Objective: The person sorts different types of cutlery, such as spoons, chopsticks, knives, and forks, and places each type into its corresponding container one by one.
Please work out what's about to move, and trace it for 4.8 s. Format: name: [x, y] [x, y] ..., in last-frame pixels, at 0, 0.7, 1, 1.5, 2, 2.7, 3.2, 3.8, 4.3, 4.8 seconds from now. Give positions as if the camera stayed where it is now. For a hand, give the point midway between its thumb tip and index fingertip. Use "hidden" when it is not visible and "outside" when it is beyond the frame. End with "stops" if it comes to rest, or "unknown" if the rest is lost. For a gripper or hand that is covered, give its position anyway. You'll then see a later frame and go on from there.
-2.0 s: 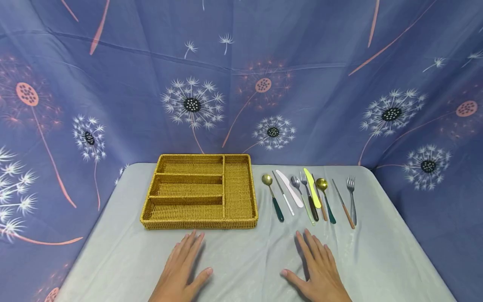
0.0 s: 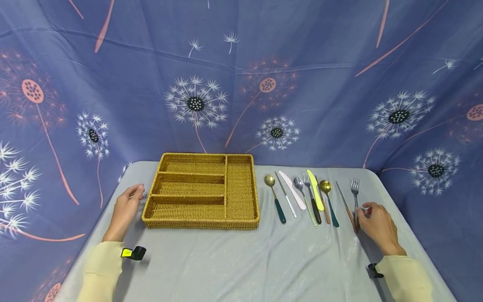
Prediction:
silver metal fork: [356, 201] [356, 202] [356, 202] [355, 202] [358, 202] [361, 205] [343, 200] [297, 183] [263, 168] [228, 161]
left hand: [142, 186] [154, 182] stops
right hand: [368, 210] [365, 210] [365, 209] [366, 212] [372, 215] [375, 217] [359, 211] [310, 191] [275, 174] [241, 165]

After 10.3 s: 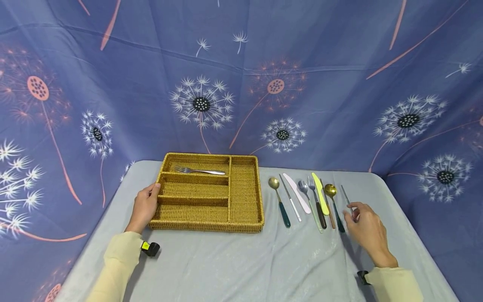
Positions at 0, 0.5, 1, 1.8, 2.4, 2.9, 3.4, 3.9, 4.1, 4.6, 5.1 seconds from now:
brown-handled metal chopstick: [352, 210] [353, 212] [352, 212] [352, 212] [354, 217] [356, 226] [357, 233] [350, 239] [346, 239] [332, 236] [316, 225]
right hand: [353, 212] [362, 215] [363, 220] [362, 223] [363, 229] [365, 238] [363, 246] [357, 250] [353, 250] [341, 247] [328, 239]

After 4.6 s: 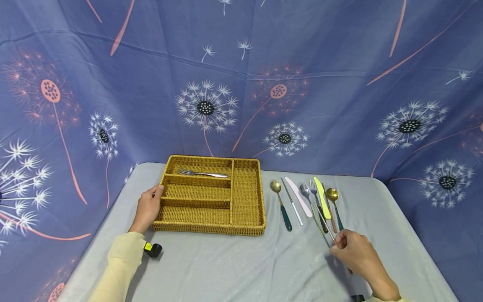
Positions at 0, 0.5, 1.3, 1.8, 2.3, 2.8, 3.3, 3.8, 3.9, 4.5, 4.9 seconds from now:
brown-handled metal chopstick: [334, 239] [318, 228] [291, 210] [274, 204] [244, 205] [217, 209] [201, 212] [195, 214] [196, 214] stops
right hand: [342, 250] [329, 242] [303, 219] [284, 211] [253, 211] [233, 213] [217, 212] [208, 216] stops

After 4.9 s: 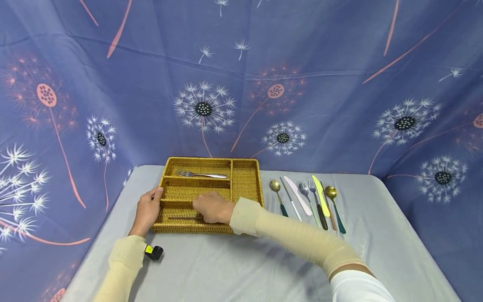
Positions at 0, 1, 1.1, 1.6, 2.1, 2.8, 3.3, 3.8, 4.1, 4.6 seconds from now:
right hand: [209, 215] [237, 225] [245, 229] [282, 239] [306, 247] [336, 231] [341, 215] [345, 207] [344, 211] [345, 211]

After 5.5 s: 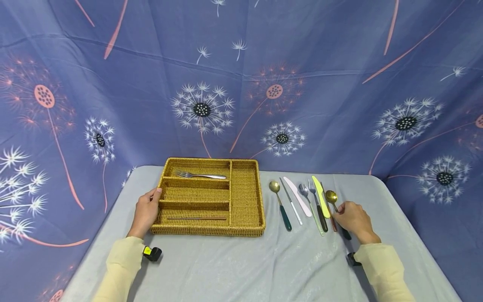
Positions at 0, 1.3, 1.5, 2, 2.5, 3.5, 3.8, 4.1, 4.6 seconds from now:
gold spoon with green handle: [339, 214] [351, 240] [355, 244] [356, 248] [353, 249] [294, 207] [273, 198] [257, 194] [229, 188]
right hand: [345, 216] [357, 243] [359, 247] [361, 251] [357, 251] [297, 208] [276, 199] [258, 194] [234, 190]

